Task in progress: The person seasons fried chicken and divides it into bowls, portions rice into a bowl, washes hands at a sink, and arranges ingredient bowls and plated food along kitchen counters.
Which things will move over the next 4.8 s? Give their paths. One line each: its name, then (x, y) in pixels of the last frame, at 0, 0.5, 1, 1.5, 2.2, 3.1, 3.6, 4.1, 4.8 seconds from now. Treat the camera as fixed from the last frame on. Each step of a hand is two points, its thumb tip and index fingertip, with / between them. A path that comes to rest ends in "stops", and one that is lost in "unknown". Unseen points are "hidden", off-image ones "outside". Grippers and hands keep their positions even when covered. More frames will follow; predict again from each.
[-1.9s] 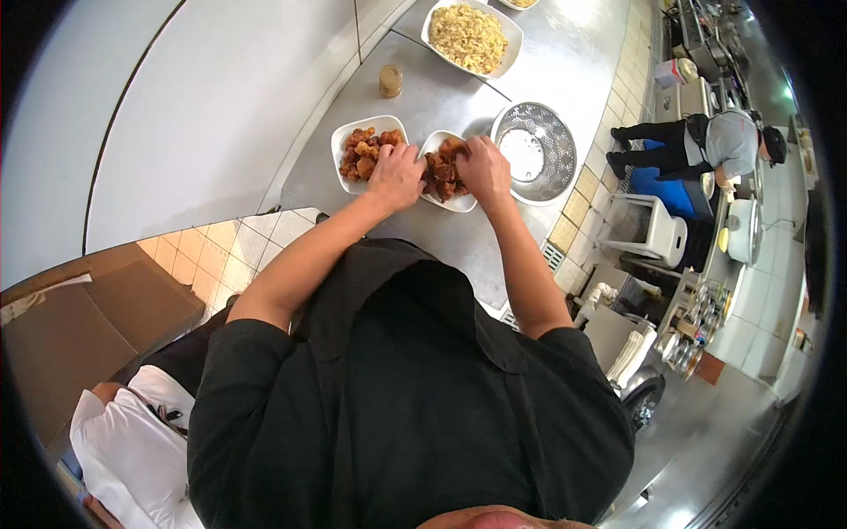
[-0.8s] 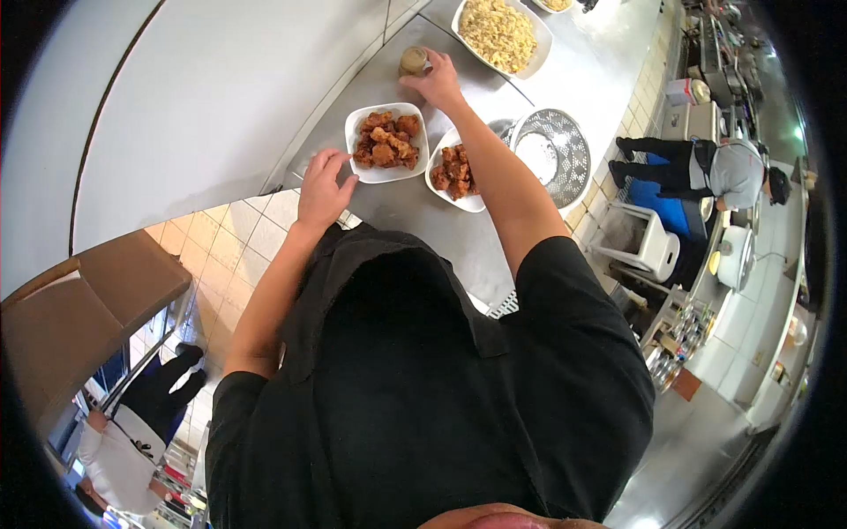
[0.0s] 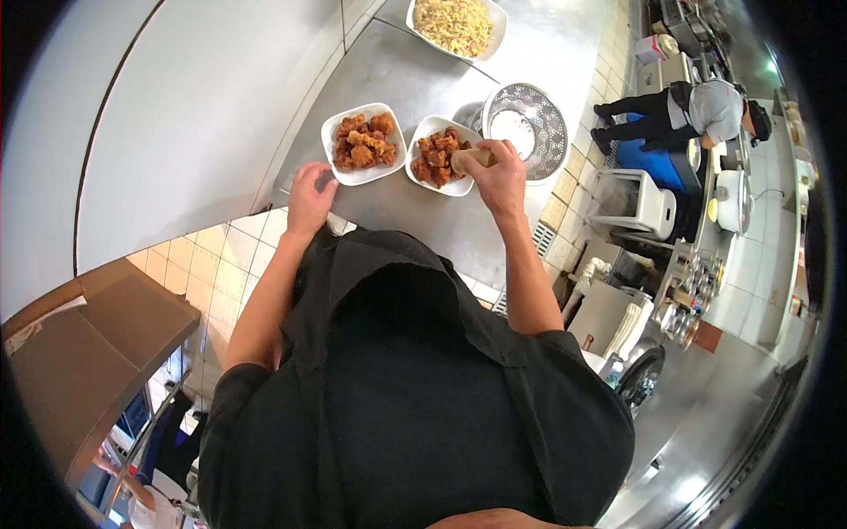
seasoning shaker jar: (470, 160) (468, 137) (431, 127) (355, 131) (401, 82) (379, 66) (379, 66) (379, 66) hidden
white bowl of fried chicken: (442, 156) (442, 156) (442, 156) (442, 156) (442, 156) (442, 156) (505, 119) (507, 108) (507, 108)
white bowl of fried chicken: (364, 143) (364, 143) (364, 143) (364, 143) (364, 143) (376, 141) (377, 135) (358, 133) (396, 117)
perforated steel colander: (524, 131) (524, 131) (524, 131) (524, 131) (524, 131) (530, 134) (553, 204) (529, 261) (336, 435)
left hand: (334, 183)/(328, 168) (327, 190)/(323, 177) (331, 185)/(324, 169) (325, 188)/(319, 174) (335, 182)/(332, 176) (414, 193)/(418, 180) (483, 142)/(480, 140) (352, 170)/(353, 182) (395, 242)/(400, 239)
right hand: (475, 155)/(489, 145) (456, 136)/(473, 118) (434, 122)/(455, 106) (355, 130)/(373, 103) (403, 83)/(395, 81) (532, 173)/(529, 180) (538, 243)/(539, 235) (501, 290)/(501, 285) (306, 433)/(312, 428)

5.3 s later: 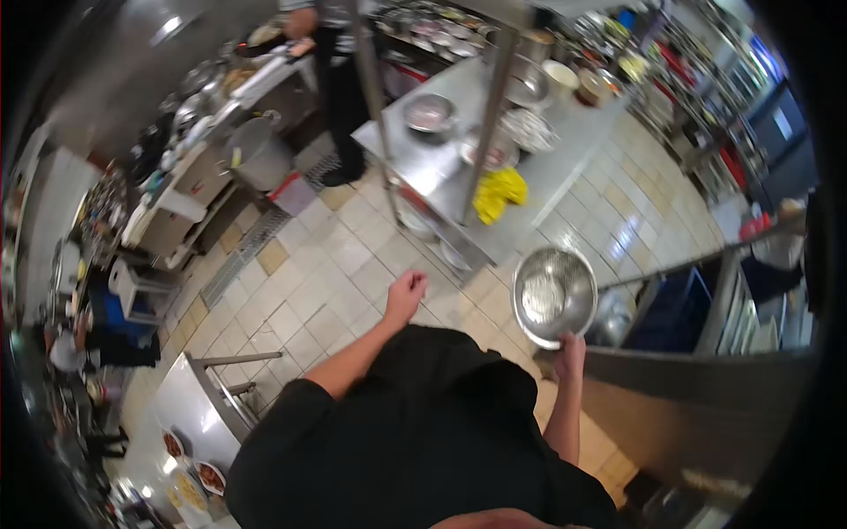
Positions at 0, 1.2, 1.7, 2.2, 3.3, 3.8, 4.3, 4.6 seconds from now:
small steel bowl with pink residue: (430, 115) (433, 108) (617, 67) (684, 106) (730, 131) (742, 145) (747, 124) (741, 126)
left hand: (422, 283)/(422, 278) (430, 124)/(423, 121) (612, 76)/(610, 76) (675, 102)/(674, 103) (725, 127)/(724, 129) (737, 129)/(735, 131) (697, 128)/(696, 131) (697, 165)/(694, 168)
right hand: (561, 331)/(563, 323) (611, 141)/(604, 144) (672, 132)/(668, 132) (691, 246)/(691, 247) (736, 160)/(731, 163) (743, 149)/(741, 149) (747, 127)/(744, 127) (743, 129)/(740, 132)

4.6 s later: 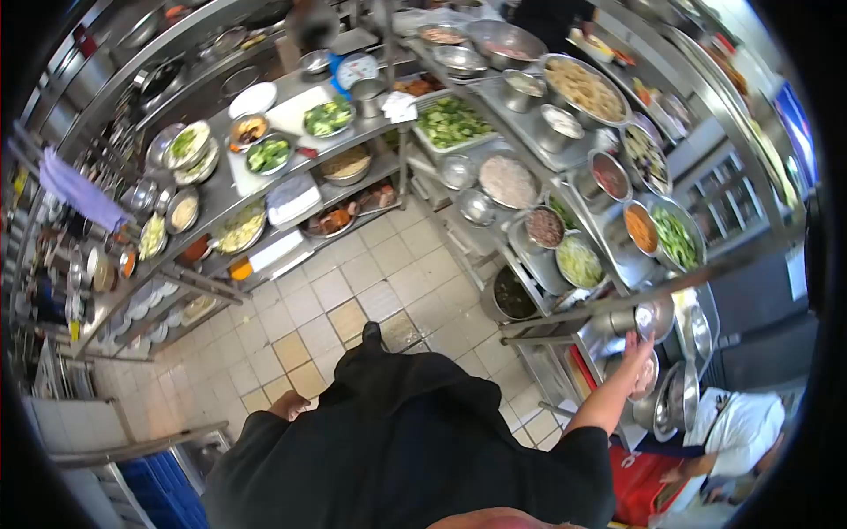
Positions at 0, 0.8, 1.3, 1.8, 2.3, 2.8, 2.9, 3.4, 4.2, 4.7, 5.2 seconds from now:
small empty steel bowl: (315, 62) (315, 62) (315, 62) (314, 60) (299, 56) (171, 115) (151, 143) (142, 163) (142, 163) hidden hidden
stack of white plates: (253, 101) (253, 101) (253, 101) (249, 100) (268, 94) stops
left hand: (311, 397)/(310, 396) (268, 307)/(270, 310) (208, 166)/(212, 170) (235, 110)/(233, 114) (252, 106)/(252, 108) (188, 190)/(193, 189) (186, 246)/(186, 250) (182, 315)/(183, 320) (195, 351)/(199, 352) (93, 293)/(97, 294) (101, 289)/(101, 290)
right hand: (652, 329)/(643, 331) (385, 197)/(385, 200) (297, 74)/(304, 70) (309, 79)/(314, 68) (299, 61)/(303, 63) (177, 116)/(179, 113) (157, 141)/(158, 137) (137, 189)/(139, 185) (203, 248)/(209, 245) (107, 267)/(108, 266) (97, 269)/(97, 265)

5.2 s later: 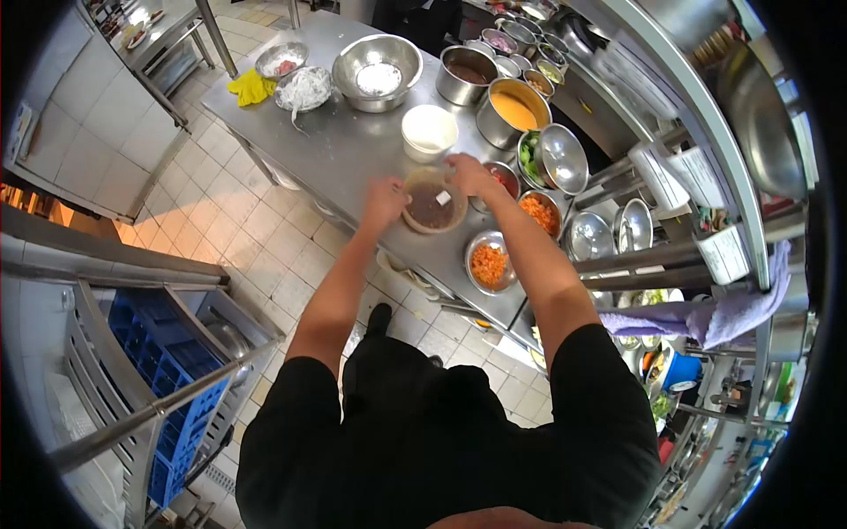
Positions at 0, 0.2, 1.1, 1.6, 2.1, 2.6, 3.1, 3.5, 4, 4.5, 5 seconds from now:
translucent round plastic lid: (433, 200) (434, 205) (434, 206) (436, 203) (435, 202) (433, 199) (436, 195) (454, 204) (533, 241) (486, 284) (438, 238)
plastic tub of dark red sauce: (433, 205) (434, 209) (433, 210) (434, 208) (432, 207) (431, 205) (430, 210) (428, 219) (431, 206) (445, 183) (449, 165)
left hand: (409, 199)/(401, 191) (413, 196)/(407, 188) (414, 199)/(411, 195) (415, 210)/(409, 202) (414, 212)/(407, 206) (412, 208)/(403, 200) (412, 204)/(405, 196) (426, 221)/(419, 214) (402, 218)/(396, 217) (425, 189)/(421, 189) (433, 170)/(421, 168)
right hand: (447, 181)/(447, 167) (440, 187)/(438, 175) (454, 191)/(458, 183) (460, 202)/(467, 201) (455, 218)/(459, 224) (452, 220)/(451, 226) (447, 226)/(453, 223) (465, 223)/(470, 221) (534, 278)/(536, 280) (500, 316)/(504, 317) (455, 271)/(455, 263)

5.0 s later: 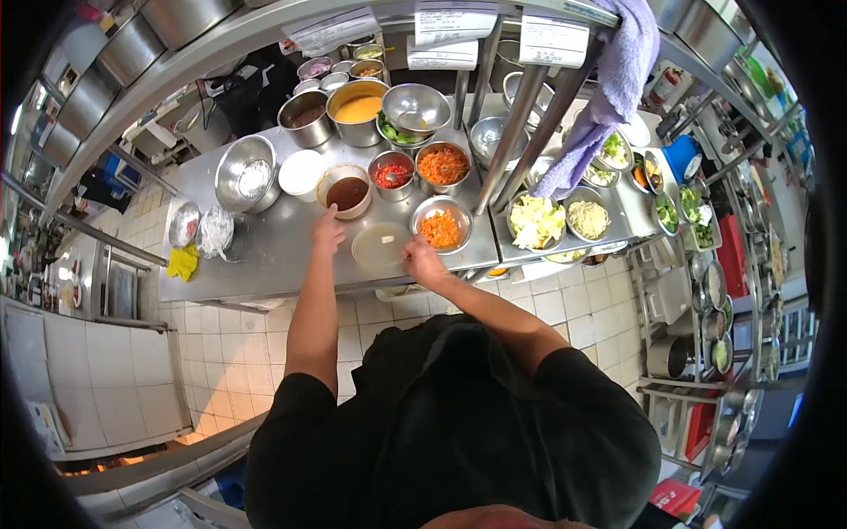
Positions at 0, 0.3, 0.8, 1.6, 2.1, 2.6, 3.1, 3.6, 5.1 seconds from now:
steel bowl of rice and chopped greens: (613, 148) (613, 148) (613, 148) (605, 142) (642, 142) (718, 301) (738, 391) (732, 380) (723, 395)
yellow plastic bowl: hidden hidden hidden hidden hidden hidden (762, 395) (762, 395) (749, 365)
left hand: (335, 207)/(330, 213) (340, 203)/(330, 199) (486, 251)/(484, 243) (596, 159)/(591, 158) (629, 165)/(626, 163) (711, 310)/(707, 304) (732, 378)/(731, 379) (731, 381)/(731, 378) (720, 413)/(714, 404)
right hand: (412, 259)/(407, 254) (417, 270)/(414, 261) (550, 318)/(550, 315) (622, 394)/(619, 393) (644, 392)/(641, 391) (705, 374)/(699, 370) (732, 413)/(732, 405) (764, 411)/(761, 411) (754, 373)/(753, 371)

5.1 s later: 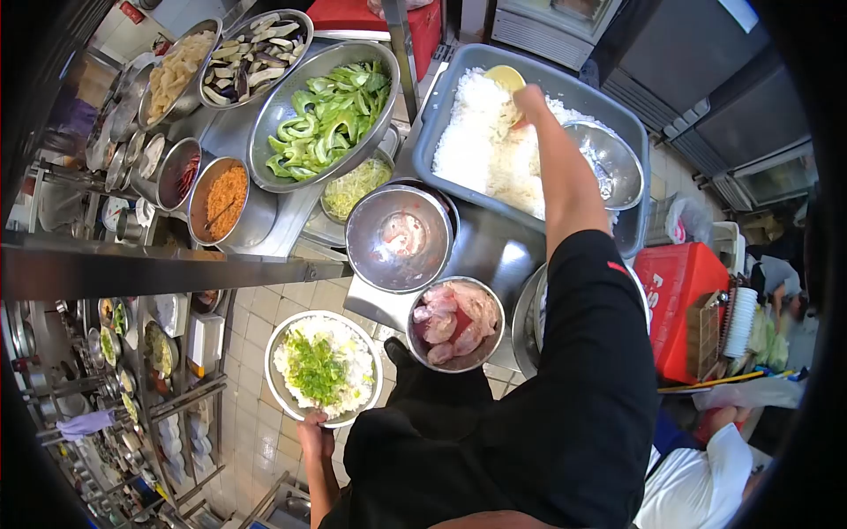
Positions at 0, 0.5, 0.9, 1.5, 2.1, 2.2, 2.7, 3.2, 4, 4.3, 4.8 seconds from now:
steel bowl of rice and chopped greens: (323, 368) (317, 368) (325, 360) (402, 293) (513, 180) (518, 172) (511, 167) (476, 228) (250, 412) (219, 411) (174, 408)
yellow plastic bowl: (504, 86) (499, 94) (504, 112) (562, 81) (525, 127) (617, 74) (576, 93) (605, 151) (519, 304) (519, 304) hidden
left hand: (322, 418)/(314, 400) (314, 418)/(308, 400) (315, 414)/(306, 393) (353, 347)/(356, 332) (473, 214)/(479, 209) (473, 212)/(479, 204) (474, 200)/(480, 191) (427, 269)/(440, 253) (240, 444)/(236, 424) (231, 441)/(229, 427) (186, 433)/(184, 424)
right hand: (517, 97)/(514, 92) (516, 104)/(512, 94) (518, 130)/(511, 121) (573, 123)/(562, 101) (587, 162)/(574, 118) (636, 131)/(635, 90) (602, 133)/(604, 112) (617, 157)/(616, 151) (212, 452)/(199, 427) (189, 432)/(181, 421) (155, 417)/(147, 405)

